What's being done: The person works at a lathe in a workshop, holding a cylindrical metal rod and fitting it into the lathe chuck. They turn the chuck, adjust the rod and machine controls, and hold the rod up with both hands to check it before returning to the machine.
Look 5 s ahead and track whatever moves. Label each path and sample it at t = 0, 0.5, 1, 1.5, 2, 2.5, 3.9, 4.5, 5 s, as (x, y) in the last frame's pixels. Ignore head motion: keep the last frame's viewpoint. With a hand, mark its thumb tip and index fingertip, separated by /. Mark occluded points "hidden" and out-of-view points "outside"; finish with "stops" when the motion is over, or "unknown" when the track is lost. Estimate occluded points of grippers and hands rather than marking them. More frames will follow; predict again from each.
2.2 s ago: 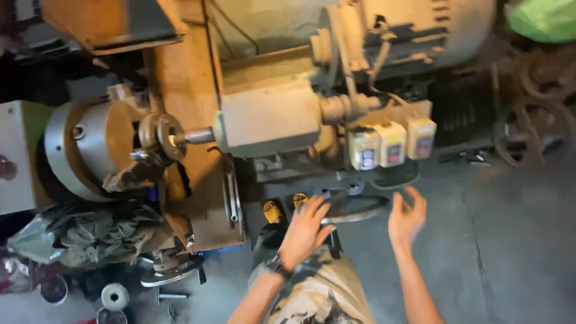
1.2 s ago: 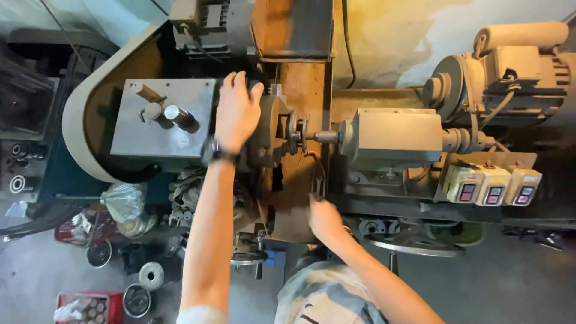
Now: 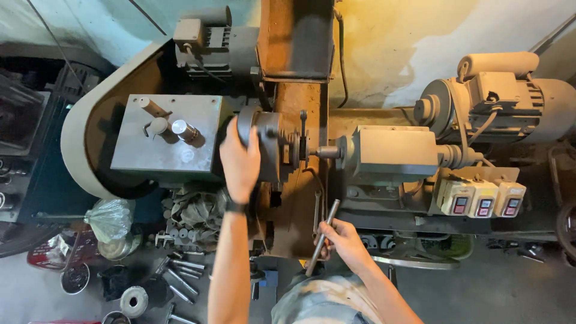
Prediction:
cylindrical metal rod: (323, 237) (375, 144) (311, 89) (309, 94) (360, 79) (355, 99) (348, 91) (304, 93) (311, 88)
left hand: (256, 129)/(239, 116) (258, 143)/(242, 125) (261, 108)/(250, 114) (262, 107)/(248, 114) (257, 105)/(242, 110) (246, 174)/(227, 164) (256, 107)/(244, 117) (257, 107)/(243, 115) (261, 106)/(244, 115)
right hand: (323, 224)/(321, 234) (384, 135)/(373, 144) (302, 80)/(310, 91) (301, 90)/(307, 101) (355, 74)/(353, 80) (350, 95)/(349, 102) (346, 86)/(341, 91) (297, 88)/(306, 101) (304, 80)/(309, 95)

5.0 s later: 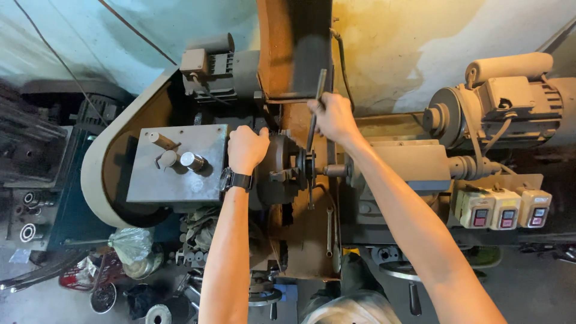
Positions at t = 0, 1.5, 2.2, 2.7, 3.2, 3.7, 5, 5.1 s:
cylindrical metal rod: (316, 111) (374, 129) (335, 103) (348, 99) (366, 124) (366, 125) (350, 107) (322, 108)
left hand: (267, 129)/(252, 137) (268, 216)/(251, 205) (263, 131)/(250, 140) (264, 132)/(249, 140) (272, 217)/(251, 204) (261, 166)/(244, 155) (266, 131)/(253, 141) (266, 130)/(252, 139)
right hand: (309, 101)/(315, 115) (370, 122)/(368, 126) (331, 99)/(325, 101) (347, 94)/(342, 95) (360, 120)/(360, 121) (361, 122)/(360, 123) (347, 100)/(345, 108) (321, 95)/(321, 105)

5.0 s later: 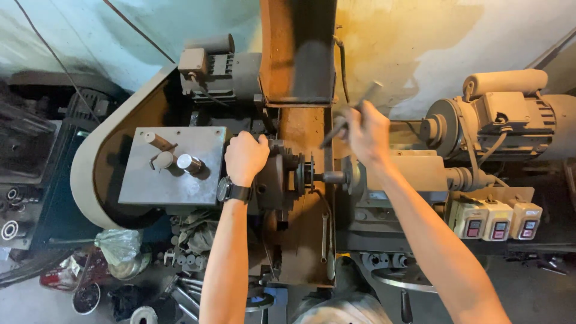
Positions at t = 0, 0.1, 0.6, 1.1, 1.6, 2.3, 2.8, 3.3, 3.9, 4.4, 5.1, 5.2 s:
cylindrical metal rod: (350, 115) (322, 115) (310, 121) (381, 129) (380, 133) (381, 138) (331, 104) (370, 117) (370, 137) (372, 140) (378, 139) (387, 137)
left hand: (264, 136)/(250, 145) (264, 134)/(249, 143) (264, 134)/(249, 143) (258, 151)/(247, 143) (251, 183)/(233, 172) (264, 158)/(245, 143) (263, 138)/(249, 146) (263, 136)/(249, 143) (256, 212)/(238, 205) (262, 201)/(242, 189) (260, 192)/(239, 177) (263, 217)/(245, 205)
right hand: (347, 108)/(346, 116) (322, 102)/(321, 111) (305, 112)/(309, 120) (378, 122)/(375, 126) (376, 126)/(374, 131) (379, 129)/(375, 133) (328, 103)/(324, 103) (364, 114)/(362, 114) (366, 135)/(364, 136) (367, 137)/(366, 138) (374, 136)/(373, 135) (383, 133)/(381, 133)

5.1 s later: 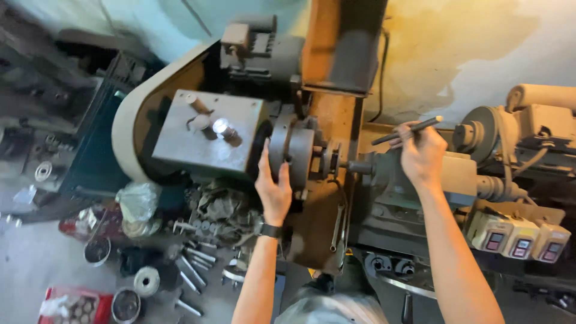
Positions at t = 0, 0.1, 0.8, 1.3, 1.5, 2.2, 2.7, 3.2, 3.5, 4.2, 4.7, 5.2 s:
cylindrical metal rod: (407, 131) (417, 130) (315, 262) (419, 151) (409, 132) (407, 131) (408, 130) (411, 131) (351, 99) (366, 87) (411, 124) (408, 125)
left hand: (284, 162)/(266, 144) (281, 190)/(265, 175) (239, 264)/(219, 266) (243, 224)/(239, 215) (284, 113)/(273, 103) (276, 199)/(260, 182) (282, 151)/(268, 132) (284, 120)/(273, 105) (287, 112)/(271, 119) (291, 113)/(272, 119) (276, 178)/(260, 164) (292, 113)/(275, 120)
right hand: (404, 128)/(403, 127) (414, 125)/(412, 125) (312, 264)/(306, 263) (428, 149)/(427, 145) (407, 126)/(404, 125) (402, 124)/(401, 126) (406, 124)/(404, 126) (411, 123)/(404, 126) (349, 85)/(356, 100) (366, 74)/(364, 85) (410, 114)/(406, 119) (406, 117)/(404, 122)

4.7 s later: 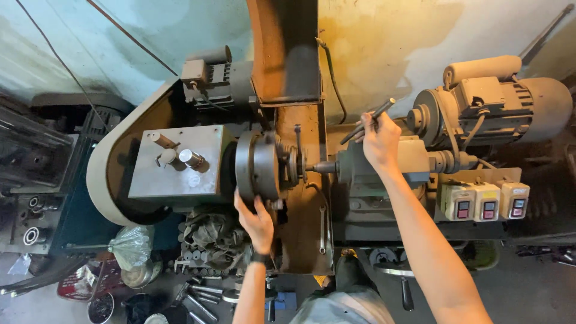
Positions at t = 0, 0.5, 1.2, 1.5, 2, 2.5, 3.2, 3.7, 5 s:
cylindrical metal rod: (368, 121) (366, 123) (349, 219) (319, 238) (401, 146) (381, 130) (380, 129) (385, 131) (391, 131)
round lathe chuck: (258, 167) (261, 168) (272, 166) (272, 166) (272, 166) (274, 170) (273, 168) (266, 171) (273, 173)
small metal handwheel with crank: (247, 300) (247, 300) (247, 300) (251, 301) (260, 302) stops
left hand: (256, 197)/(238, 187) (259, 134)/(246, 142) (227, 291)/(205, 310) (246, 290)/(232, 297) (243, 279)/(235, 297) (267, 132)/(256, 135) (265, 158)/(244, 142) (262, 226)/(243, 215) (261, 162)/(254, 150)
right hand: (365, 113)/(363, 118) (362, 116)/(362, 121) (355, 212)/(346, 214) (320, 237)/(313, 235) (409, 134)/(404, 137) (379, 123)/(377, 126) (376, 122)/(374, 126) (387, 122)/(382, 130) (391, 123)/(390, 124)

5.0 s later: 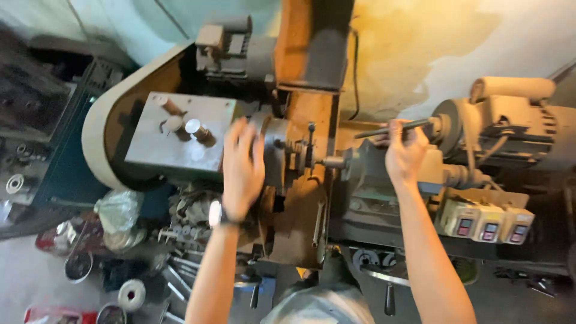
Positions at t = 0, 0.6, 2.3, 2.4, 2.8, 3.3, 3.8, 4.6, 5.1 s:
cylindrical metal rod: (394, 129) (394, 126) (397, 128) (395, 128) (390, 127) (394, 127) (393, 129) (390, 132) (322, 100)
left hand: (258, 141)/(252, 127) (263, 193)/(250, 179) unknown
right hand: (396, 120)/(394, 122) (395, 119)/(389, 121) (400, 122)/(394, 123) (398, 122)/(392, 123) (394, 118)/(387, 121) (395, 119)/(387, 124) (399, 120)/(391, 124) (399, 122)/(390, 127) (319, 85)/(323, 100)

